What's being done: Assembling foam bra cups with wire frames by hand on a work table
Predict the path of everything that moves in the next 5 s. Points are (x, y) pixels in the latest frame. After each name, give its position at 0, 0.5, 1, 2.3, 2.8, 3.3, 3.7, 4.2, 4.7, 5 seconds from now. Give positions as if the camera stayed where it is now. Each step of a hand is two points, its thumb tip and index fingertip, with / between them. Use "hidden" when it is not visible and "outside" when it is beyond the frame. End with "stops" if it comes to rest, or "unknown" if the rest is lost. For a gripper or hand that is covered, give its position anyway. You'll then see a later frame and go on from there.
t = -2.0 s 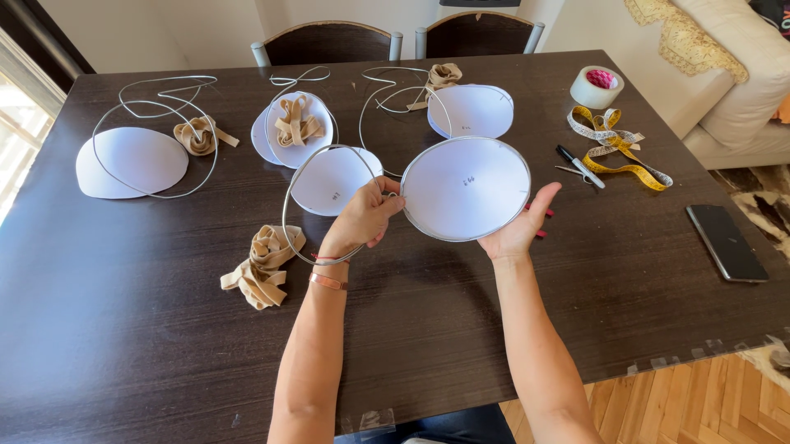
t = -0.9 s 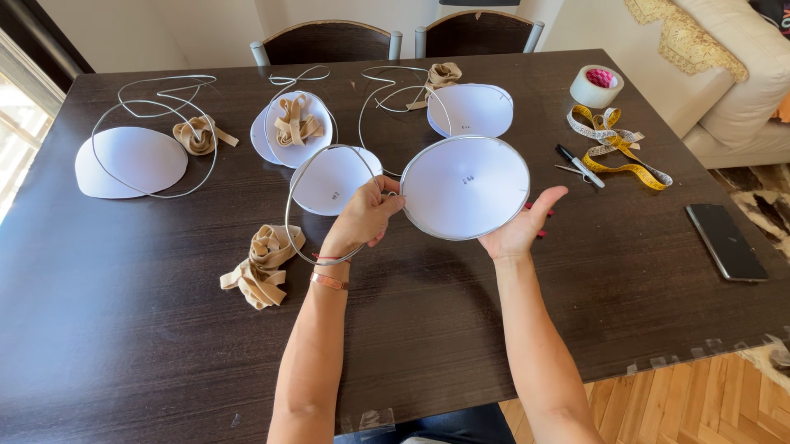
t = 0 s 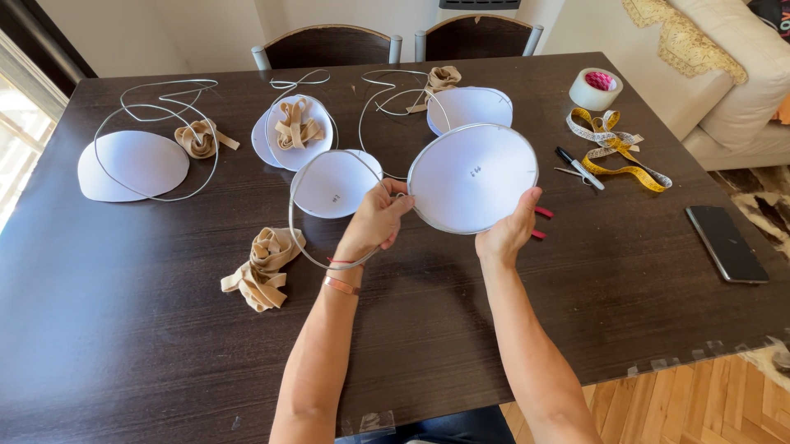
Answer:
white foam bra cup: (472, 179) (497, 179) (451, 203) (445, 202) (445, 202) (451, 199) (453, 198) (449, 200) (445, 208) (447, 237)
double-loop metal wire frame: (404, 192) (429, 205) (410, 258) (397, 253) (396, 253) (396, 246) (398, 242) (396, 241) (393, 245) (397, 257)
left hand: (408, 202)/(410, 195) (435, 208)/(437, 201) (386, 185)/(395, 175) (374, 171)/(412, 165) (377, 172)/(417, 163) (351, 173)/(407, 168) (423, 203)/(418, 164) (414, 178)/(419, 163) (423, 185)/(428, 171) (436, 207)/(439, 198)
right hand: (535, 190)/(517, 170) (561, 174)/(548, 167) (505, 170)/(490, 178) (499, 179)/(484, 182) (503, 184)/(488, 191) (508, 178)/(490, 182) (511, 180)/(490, 177) (503, 183)/(485, 181) (469, 184)/(485, 155) (441, 195)/(457, 181)

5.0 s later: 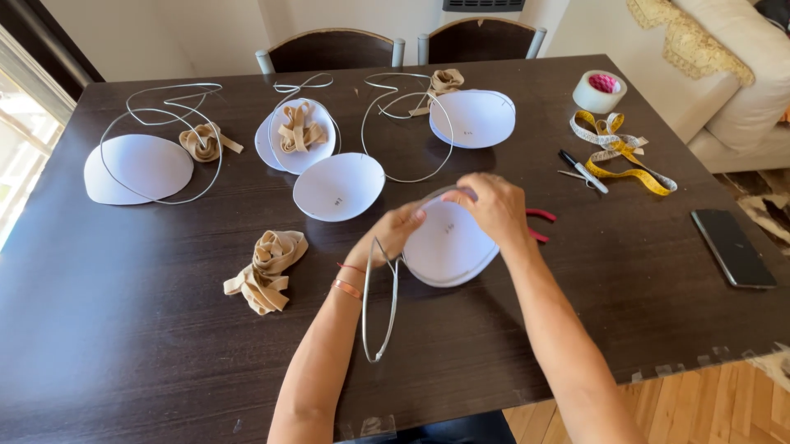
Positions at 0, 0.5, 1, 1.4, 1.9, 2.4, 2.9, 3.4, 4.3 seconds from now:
white foam bra cup: (449, 239) (445, 252) (443, 249) (428, 201) (421, 195) (395, 185) (396, 199) stops
double-loop metal wire frame: (399, 259) (403, 275) (403, 273) (405, 256) (424, 255) (421, 260) (425, 262) (418, 260) (419, 256)
left hand: (438, 209)/(441, 201) (434, 242)/(429, 215) (426, 226)/(427, 210) (395, 197)/(394, 185) (395, 199)/(383, 189) (366, 190)/(364, 182) (343, 187)/(373, 178) (346, 182)/(372, 174) (340, 185)/(375, 177)
right hand: (443, 198)/(459, 184) (433, 207)/(456, 198) (432, 205)/(453, 196) (473, 200)/(481, 200) (441, 225)/(443, 222) (415, 257)/(413, 266) (423, 257)/(417, 270) (415, 254)/(408, 269) (417, 251)/(412, 265)

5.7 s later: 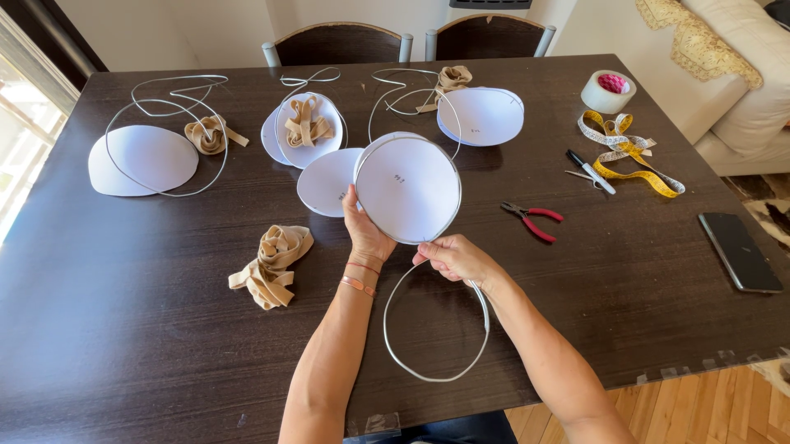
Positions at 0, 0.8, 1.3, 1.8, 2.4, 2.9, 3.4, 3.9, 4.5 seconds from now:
left hand: (347, 178)/(384, 172) (343, 180)/(382, 172) (346, 184)/(378, 172) (345, 181)/(381, 173) (346, 180)/(383, 174) (348, 181)/(385, 171) (402, 217)/(391, 185) (402, 221)/(397, 190) (367, 179)/(390, 169)

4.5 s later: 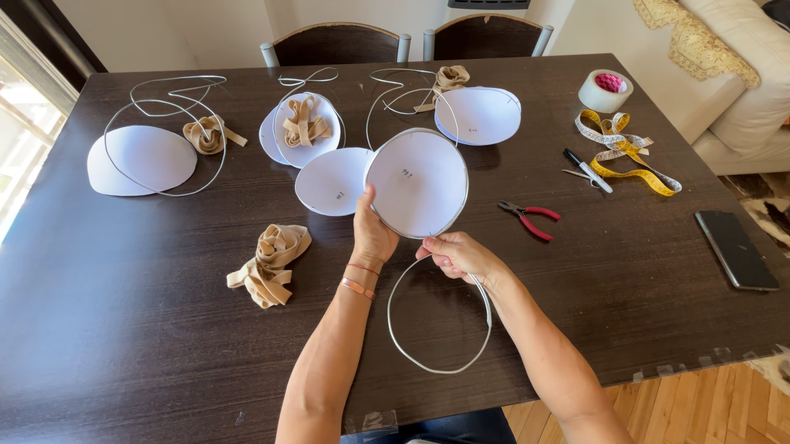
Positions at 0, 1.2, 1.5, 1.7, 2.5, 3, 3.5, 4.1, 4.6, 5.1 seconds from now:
white foam bra cup: (416, 183) (418, 181) (418, 181) (418, 181) (420, 180) (412, 180) (404, 224) (392, 218) stops
double-loop metal wire frame: (426, 245) (425, 244) (425, 244) (426, 244) (427, 243) (430, 244) (473, 207) (462, 201) (443, 217) (422, 230)
left hand: (366, 179)/(389, 170) (343, 178)/(394, 171) (340, 179)/(394, 172) (336, 181)/(395, 169) (335, 182)/(396, 166) (358, 176)/(394, 173) (383, 216)/(378, 211) (448, 237)/(415, 216) (431, 203)/(438, 210) (435, 235)/(431, 236)
right hand: (425, 238)/(418, 254) (425, 236)/(419, 252) (425, 237)/(419, 252) (425, 237)/(419, 252) (426, 236)/(420, 252) (429, 236)/(421, 252) (472, 206)/(462, 201) (463, 198)/(455, 196) (450, 222)/(455, 217) (440, 254)/(436, 255)

